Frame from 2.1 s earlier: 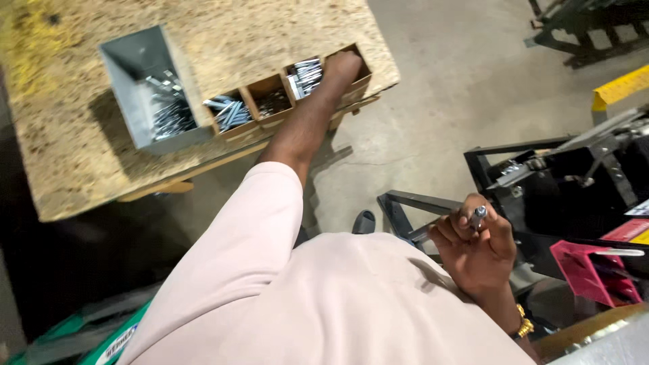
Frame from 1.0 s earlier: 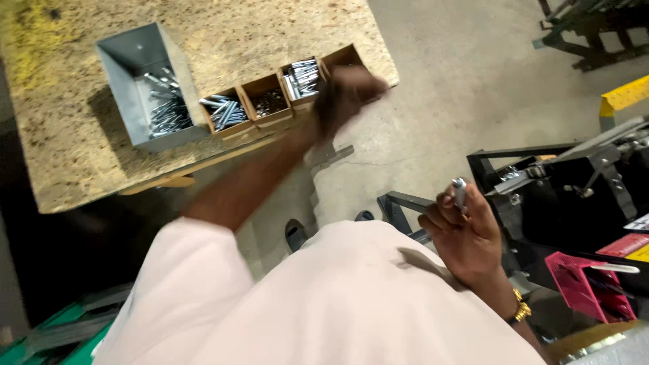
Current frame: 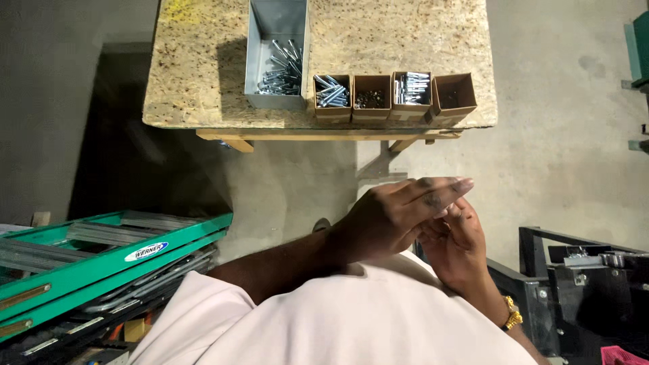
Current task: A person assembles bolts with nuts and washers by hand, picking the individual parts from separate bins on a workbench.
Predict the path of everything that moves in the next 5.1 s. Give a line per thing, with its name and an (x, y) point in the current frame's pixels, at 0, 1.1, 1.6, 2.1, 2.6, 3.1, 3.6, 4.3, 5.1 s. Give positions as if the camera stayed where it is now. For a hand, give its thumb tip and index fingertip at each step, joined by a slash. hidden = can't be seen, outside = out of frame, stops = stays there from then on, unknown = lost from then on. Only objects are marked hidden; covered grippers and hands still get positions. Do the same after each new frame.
steel bolt with sleeve: hidden hidden (451, 226) (471, 237) (536, 267) (564, 286) (464, 241) (349, 223) (365, 222)
flat steel washer: hidden (432, 218) (451, 225) (471, 237) (536, 267) (564, 286) (463, 240) (337, 220) (350, 218)
small hex nut: hidden hidden hidden hidden hidden hidden (434, 209) (312, 226) (332, 219)
left hand: (441, 213)/(468, 190) (446, 236)/(451, 205) (447, 230)/(464, 214) (401, 179)/(443, 178) (370, 101)/(373, 103) (367, 93)/(371, 93) (434, 211)/(435, 200) (313, 235)/(307, 225) (338, 233)/(327, 218)
right hand: (447, 202)/(436, 209) (445, 213)/(435, 221) (457, 214)/(450, 223) (484, 235)/(468, 245) (541, 268)/(524, 274) (567, 286)/(544, 291) (482, 240)/(469, 248) (357, 221)/(351, 215) (377, 225)/(375, 218)

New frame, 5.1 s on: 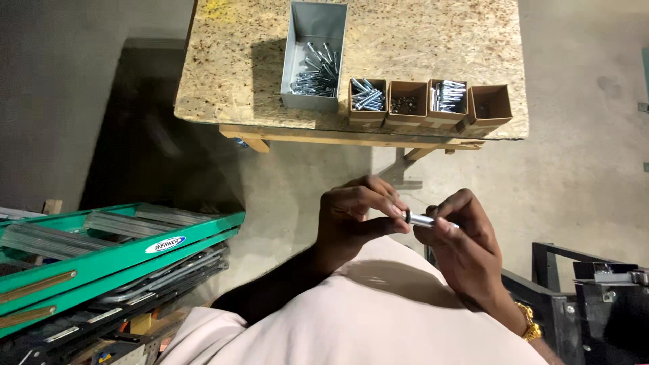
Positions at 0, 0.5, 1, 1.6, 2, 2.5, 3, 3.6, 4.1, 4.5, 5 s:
steel bolt with sleeve: (425, 221) (453, 228) (458, 224) (457, 221) (460, 219) (458, 217) (460, 218) (462, 216) (460, 218) (471, 217) (456, 216)
flat steel washer: (409, 216) (438, 223) (440, 220) (443, 218) (444, 216) (447, 215) (446, 212) (448, 209) (442, 212) (439, 218) (425, 213)
small hex nut: (404, 215) (439, 222) (444, 222) (446, 218) (448, 216) (449, 214) (448, 213) (448, 210) (441, 212) (434, 218) (422, 213)
left hand: (410, 229)/(398, 213) (443, 238)/(439, 191) (446, 231)/(439, 194) (445, 228)/(433, 196) (443, 221)/(439, 196) (448, 222)/(434, 196) (454, 227)/(437, 209) (443, 217)/(438, 203) (451, 224)/(441, 200) (462, 232)/(457, 203) (448, 218)/(454, 205)
right hand: (439, 224)/(435, 218) (469, 226)/(460, 223) (474, 220)/(466, 224) (472, 216)/(464, 221) (471, 213)/(463, 219) (476, 212)/(470, 218) (478, 216)/(470, 218) (482, 216)/(475, 219) (477, 216)/(472, 219) (484, 211)/(479, 212) (466, 216)/(461, 211)

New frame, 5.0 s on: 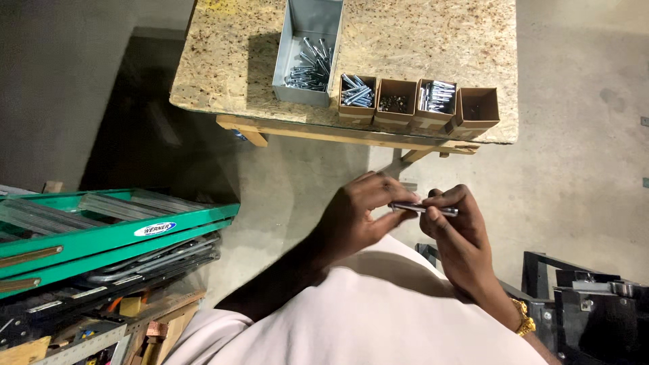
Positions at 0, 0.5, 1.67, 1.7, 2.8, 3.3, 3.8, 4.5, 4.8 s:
steel bolt with sleeve: (424, 209) (314, 93) hidden hidden hidden hidden hidden hidden hidden
steel threaded bolt: hidden hidden (352, 84) (352, 84) (499, 193) (515, 215) (519, 214) (486, 209) (482, 206)
shiny metal sleeve: hidden hidden hidden hidden hidden hidden (426, 88) (448, 173) (437, 162)
left hand: (414, 210)/(419, 198) (320, 94)/(318, 93) (355, 104)/(352, 98) (354, 103)/(351, 98) (441, 163)/(434, 159) (426, 107)/(422, 91) (429, 97)/(428, 91) (440, 164)/(436, 130) (442, 173)/(440, 130)
right hand: (434, 211)/(431, 206) (408, 219)/(408, 193) (482, 258)/(469, 244) (487, 258)/(473, 245) (496, 185)/(470, 180) (516, 220)/(507, 213) (522, 217)/(511, 211) (489, 211)/(492, 205) (486, 207)/(491, 203)

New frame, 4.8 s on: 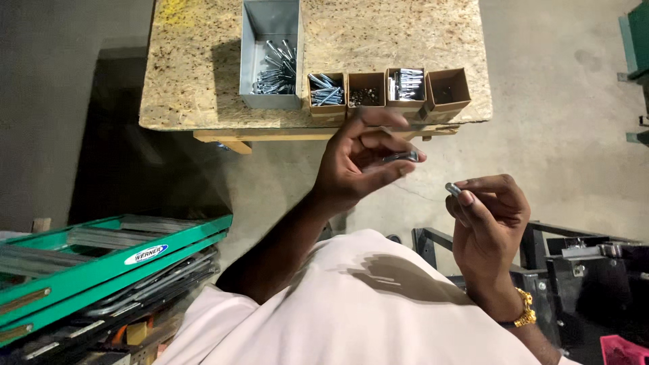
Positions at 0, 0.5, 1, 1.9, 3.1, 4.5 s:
steel threaded bolt: (456, 192) (441, 200) (452, 212) (517, 241) (563, 245) (406, 182)
shiny metal sleeve: (402, 157) (409, 181) (441, 205) (518, 244) (565, 248) hidden
left hand: (408, 168)/(400, 124) (435, 196)/(442, 180) (451, 215)/(477, 185) (443, 104)/(438, 105) (421, 95)/(426, 94) (388, 197)/(396, 189)
right hand: (460, 193)/(465, 188) (446, 198)/(449, 197) (486, 190)/(440, 185) (541, 239)/(507, 248) (572, 245)/(563, 239) (413, 180)/(398, 165)

